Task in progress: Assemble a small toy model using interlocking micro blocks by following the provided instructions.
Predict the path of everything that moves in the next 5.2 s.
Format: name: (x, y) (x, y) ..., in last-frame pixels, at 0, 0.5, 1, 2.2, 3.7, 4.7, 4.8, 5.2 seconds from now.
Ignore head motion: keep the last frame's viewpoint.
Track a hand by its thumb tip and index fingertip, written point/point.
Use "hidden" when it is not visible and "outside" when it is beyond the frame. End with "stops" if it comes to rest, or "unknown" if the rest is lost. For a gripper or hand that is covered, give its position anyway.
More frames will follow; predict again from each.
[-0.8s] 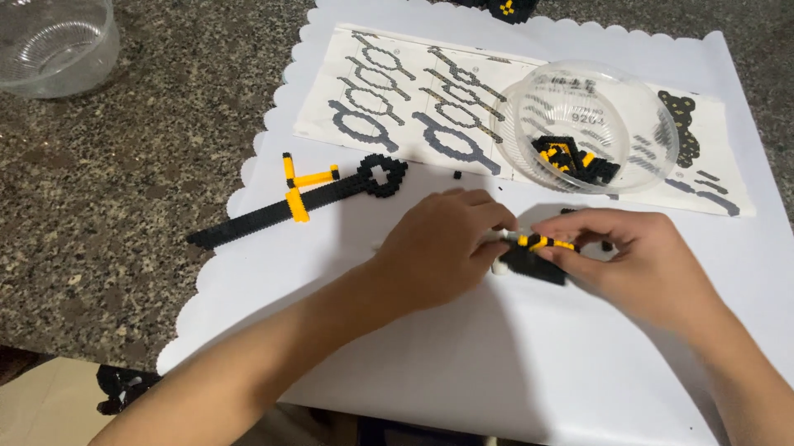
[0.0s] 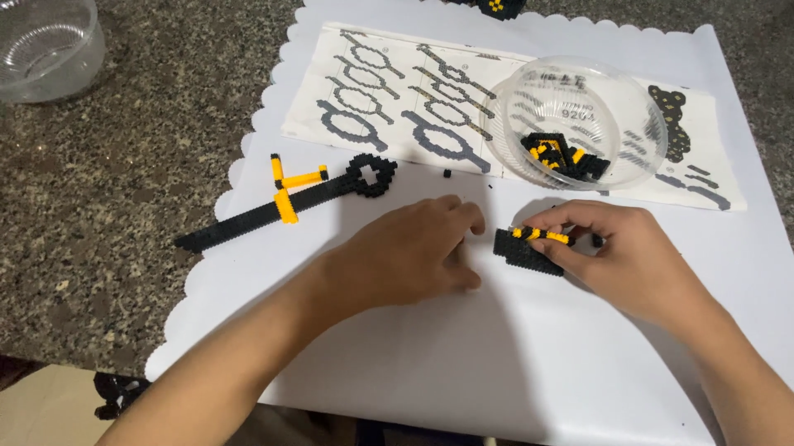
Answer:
black and yellow block assembly: (533, 248) (528, 248) (522, 250) (526, 252) (511, 243) (579, 249) (578, 251) (589, 262)
white plastic block separator tool: (480, 243) (477, 245) (501, 210) (511, 205) (477, 207) (409, 206) stops
left hand: (473, 284)/(475, 241) (469, 276)/(481, 235) (490, 215)/(496, 221) (503, 218)/(488, 229) (433, 232)/(463, 218) (531, 254)/(558, 223) (534, 253)/(557, 226) (518, 262)/(567, 236)
right hand: (549, 249)/(524, 235) (535, 246)/(516, 240) (531, 249)/(511, 241) (529, 245)/(512, 236) (530, 242)/(523, 227) (547, 273)/(593, 233) (548, 277)/(592, 235) (558, 281)/(605, 240)

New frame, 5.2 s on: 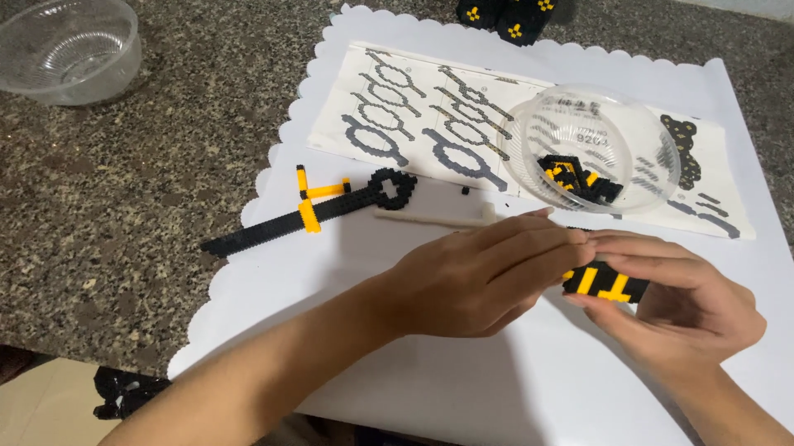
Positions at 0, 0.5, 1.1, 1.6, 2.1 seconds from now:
left hand: (534, 276)/(584, 254) (537, 265)/(575, 240) (543, 275)/(577, 250) (539, 284)/(581, 256) (550, 265)/(570, 238)
right hand: (569, 297)/(617, 259) (566, 286)/(604, 247) (572, 293)/(598, 257) (574, 298)/(603, 261) (567, 284)/(595, 250)

